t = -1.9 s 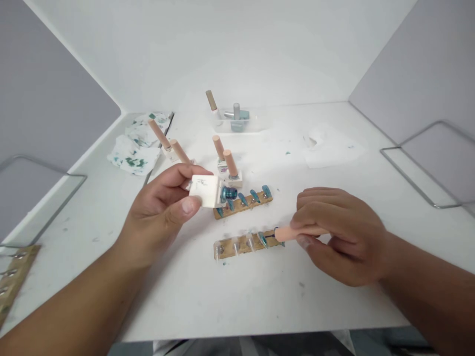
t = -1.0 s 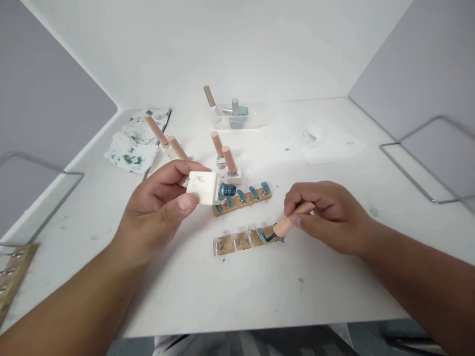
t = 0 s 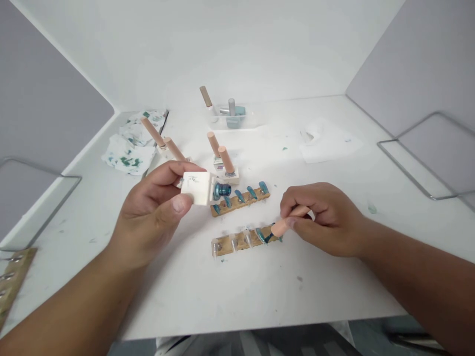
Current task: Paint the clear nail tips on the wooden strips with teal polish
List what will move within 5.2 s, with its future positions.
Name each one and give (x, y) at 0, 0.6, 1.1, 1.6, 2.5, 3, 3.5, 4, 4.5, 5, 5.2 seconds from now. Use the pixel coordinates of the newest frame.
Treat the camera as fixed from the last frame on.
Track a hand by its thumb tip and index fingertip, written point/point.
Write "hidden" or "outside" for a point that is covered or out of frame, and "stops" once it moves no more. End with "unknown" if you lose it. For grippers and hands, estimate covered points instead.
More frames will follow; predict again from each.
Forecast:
white square bottle of teal polish: (202, 188) (203, 188) (203, 189) (203, 188) (200, 189) (198, 189) (195, 190) stops
polish brush with peach cap handle: (288, 222) (288, 222) (290, 227) (287, 231) (282, 230) (278, 227) (276, 225) (273, 229) (274, 230) (275, 234) (278, 232)
left hand: (188, 198)/(202, 174) (186, 199)/(202, 173) (187, 199)/(201, 173) (187, 198)/(202, 174) (183, 199)/(198, 172) (178, 202)/(197, 172) stops
right hand: (296, 219)/(295, 226) (297, 221)/(297, 227) (292, 225)/(296, 235) (294, 229)/(294, 237) (285, 231)/(292, 238) (281, 228)/(284, 236) (280, 228)/(281, 234) (275, 228)/(278, 236) (274, 228)/(277, 236) (276, 229)/(279, 239) (278, 231)/(282, 240)

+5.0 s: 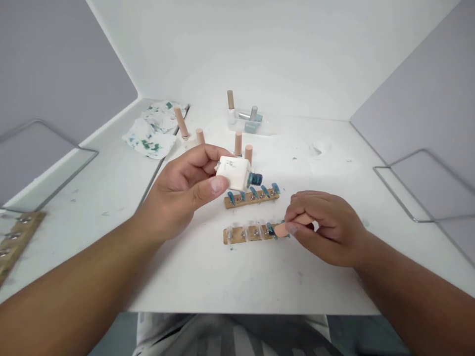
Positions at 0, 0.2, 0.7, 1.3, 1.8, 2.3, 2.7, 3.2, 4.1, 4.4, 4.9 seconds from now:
white square bottle of teal polish: (237, 174) (237, 173) (236, 173) (235, 173) (236, 173) (235, 172) (234, 172) (234, 172) (236, 172) (236, 173) (248, 190)
polish brush with peach cap handle: (291, 225) (294, 224) (296, 229) (298, 227) (297, 229) (298, 226) (303, 221) (305, 232) (307, 249) (314, 211) (312, 194)
left hand: (227, 179)/(239, 161) (226, 180)/(239, 162) (225, 178)/(238, 160) (226, 179)/(234, 161) (226, 180)/(234, 161) (226, 179)/(234, 161) (226, 179)/(233, 160) (224, 179)/(233, 161) (225, 180)/(235, 160) (225, 182)/(234, 162) (240, 197)/(245, 176)
right hand: (292, 221)/(295, 230) (295, 223)/(297, 231) (296, 227)/(301, 235) (298, 223)/(300, 230) (300, 227)/(300, 233) (299, 225)/(303, 232) (305, 223)/(308, 230) (307, 231)/(311, 241) (309, 247)/(313, 258) (318, 209)/(315, 207) (321, 195)/(313, 192)

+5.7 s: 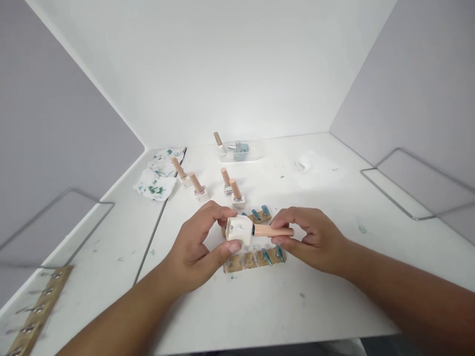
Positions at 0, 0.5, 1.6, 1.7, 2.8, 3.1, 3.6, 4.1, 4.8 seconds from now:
white square bottle of teal polish: (240, 230) (241, 232) (226, 215) (226, 215) (232, 223) stops
polish brush with peach cap handle: (272, 230) (272, 230) (283, 223) (281, 226) (278, 242) (276, 238) (279, 248) (280, 244) (278, 236)
left hand: (233, 241)/(238, 217) (232, 238)/(238, 216) (217, 221)/(224, 204) (218, 221)/(225, 204) (223, 228)/(230, 210) stops
right hand: (276, 238)/(277, 235) (277, 234)/(273, 228) (288, 226)/(282, 224) (288, 228)/(280, 225) (286, 245)/(276, 247) (282, 243)/(276, 245) (285, 253)/(277, 255) (286, 248)/(280, 251) (274, 239)/(279, 241)

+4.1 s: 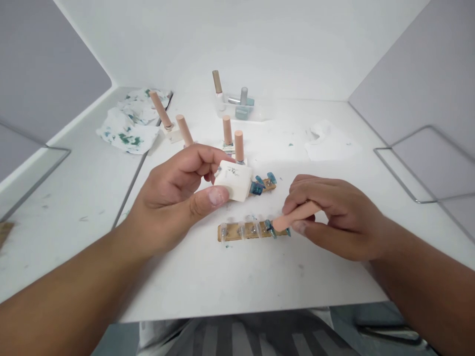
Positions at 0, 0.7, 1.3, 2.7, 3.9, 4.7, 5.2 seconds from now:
polish brush with peach cap handle: (293, 217) (292, 207) (290, 211) (294, 221) (286, 222) (285, 221) (283, 214)
right hand: (299, 221)/(294, 223) (286, 210)/(291, 213) (288, 216)/(296, 221) (296, 227)/(300, 229) (288, 227)/(286, 232) (287, 226)/(286, 230) (282, 218)/(285, 222)

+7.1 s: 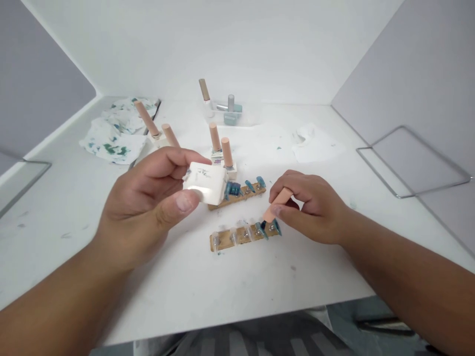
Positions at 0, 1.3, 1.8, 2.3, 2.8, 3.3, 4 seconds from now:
white square bottle of teal polish: (209, 184) (208, 182) (190, 161) (190, 161) (189, 161) (184, 160) (169, 154)
polish brush with peach cap handle: (276, 206) (289, 233) (286, 229) (287, 224) (293, 248) (293, 243) (292, 280)
left hand: (197, 196)/(208, 165) (193, 192)/(203, 164) (166, 161)/(191, 143) (163, 163)/(189, 147) (163, 164)/(187, 146) (158, 162)/(187, 143) (139, 153)/(173, 138)
right hand: (277, 206)/(279, 215) (292, 239)/(292, 242) (291, 234)/(288, 238) (292, 232)/(287, 234) (300, 254)/(293, 258) (298, 246)/(287, 251) (308, 290)/(283, 295)

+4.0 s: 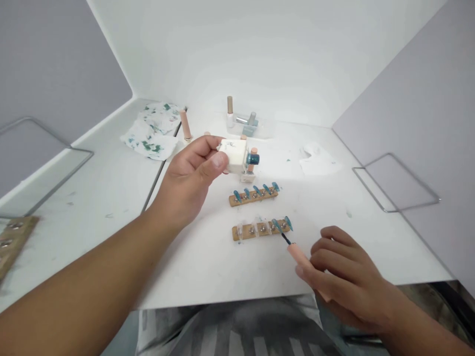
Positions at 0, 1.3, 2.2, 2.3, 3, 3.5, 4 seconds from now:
polish brush with peach cap handle: (304, 264) (283, 247) (292, 262) (290, 259) (286, 256) (296, 264) (307, 233)
right hand: (315, 274)/(298, 273) (291, 256)/(280, 252) (292, 263)/(289, 267) (292, 260)/(287, 264) (288, 259)/(284, 262) (297, 268)/(294, 269) (311, 244)/(300, 234)

